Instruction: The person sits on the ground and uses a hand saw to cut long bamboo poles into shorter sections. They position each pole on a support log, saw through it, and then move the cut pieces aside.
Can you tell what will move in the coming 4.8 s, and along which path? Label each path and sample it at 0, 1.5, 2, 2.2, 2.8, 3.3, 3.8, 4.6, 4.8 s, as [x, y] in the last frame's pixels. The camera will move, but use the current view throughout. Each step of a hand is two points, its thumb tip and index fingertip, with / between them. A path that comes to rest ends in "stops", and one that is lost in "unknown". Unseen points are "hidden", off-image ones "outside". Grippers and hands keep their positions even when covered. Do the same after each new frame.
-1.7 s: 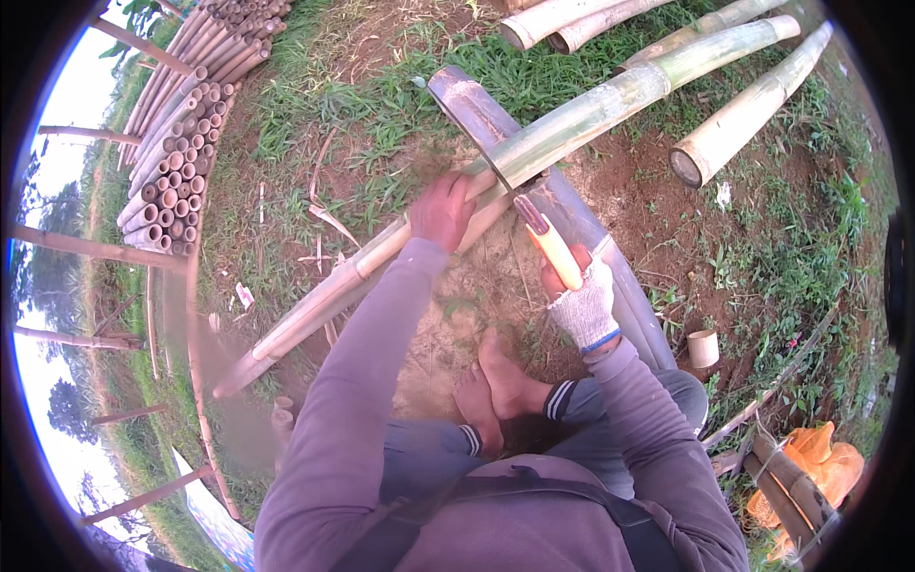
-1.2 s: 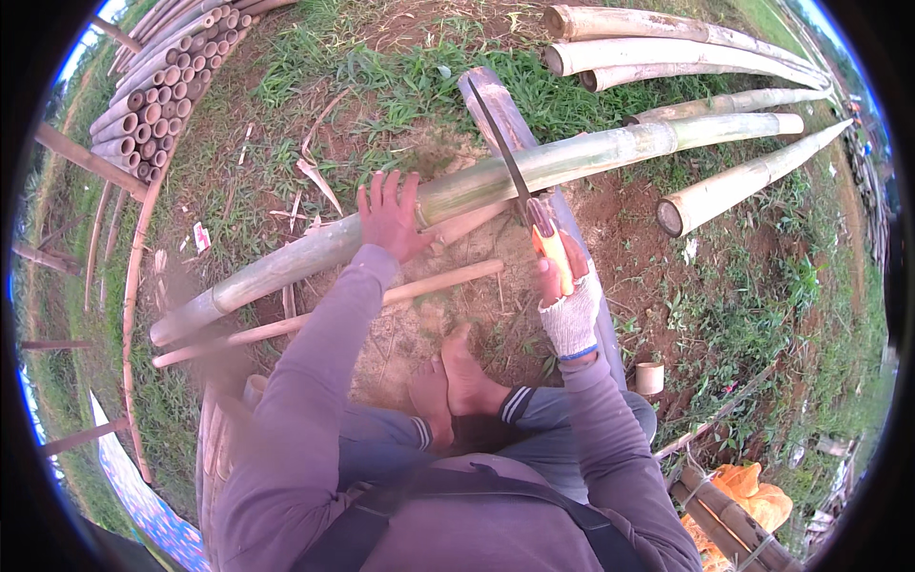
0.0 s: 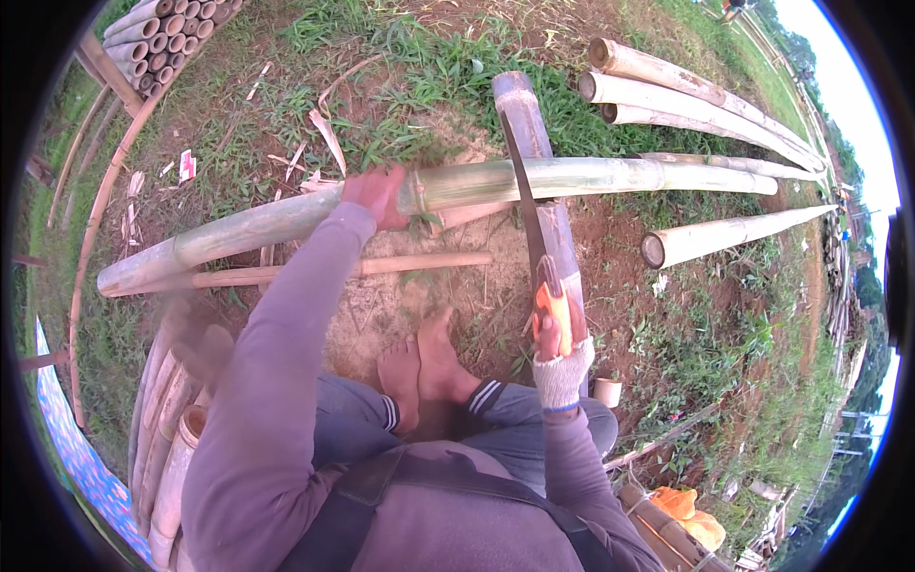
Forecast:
hand saw with orange handle: [540, 255] [535, 193] [536, 183] [537, 250] [541, 273] [534, 204] [527, 180] [556, 278] [531, 158]
right hand: [548, 319]/[561, 297] [552, 254]/[558, 237] [548, 243]/[556, 228] [554, 308]/[560, 287] [554, 337]/[561, 315] [544, 261]/[552, 244] [539, 224]/[549, 216] [572, 334]/[576, 327] [543, 184]/[549, 187]

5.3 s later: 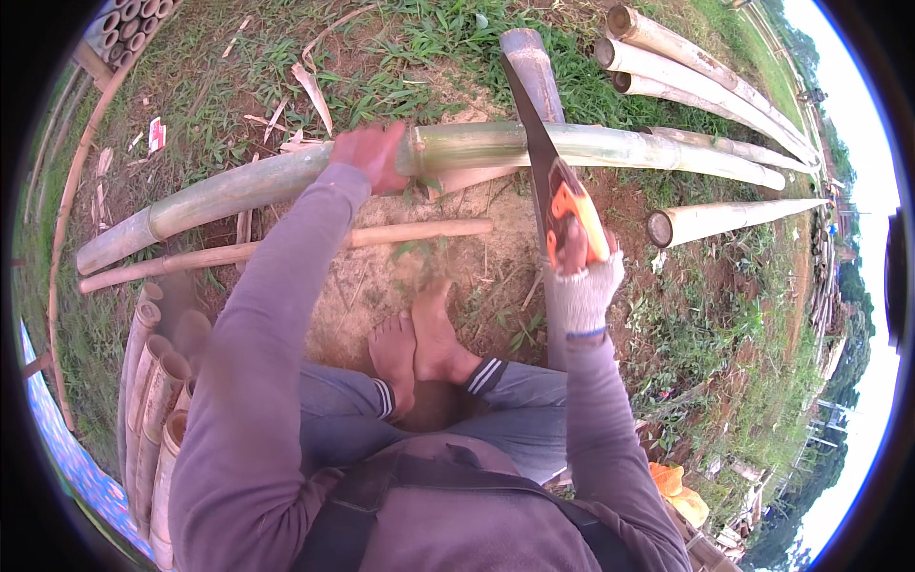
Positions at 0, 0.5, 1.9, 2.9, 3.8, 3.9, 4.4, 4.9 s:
hand saw with orange handle: [552, 172] [555, 214] [541, 185] stops
long green bamboo pole: [467, 146] [464, 147] [561, 197] [576, 243] stops
left hand: [400, 182]/[394, 133] [397, 185]/[392, 141] [343, 169]/[353, 112] [283, 232]/[282, 191] [277, 225]/[275, 186] [276, 226]/[275, 185] [278, 229]/[276, 194] [279, 230]/[275, 193]
right hand: [574, 234]/[578, 231] [587, 274]/[580, 275] [490, 369]/[499, 360] [493, 358]/[497, 349] stops

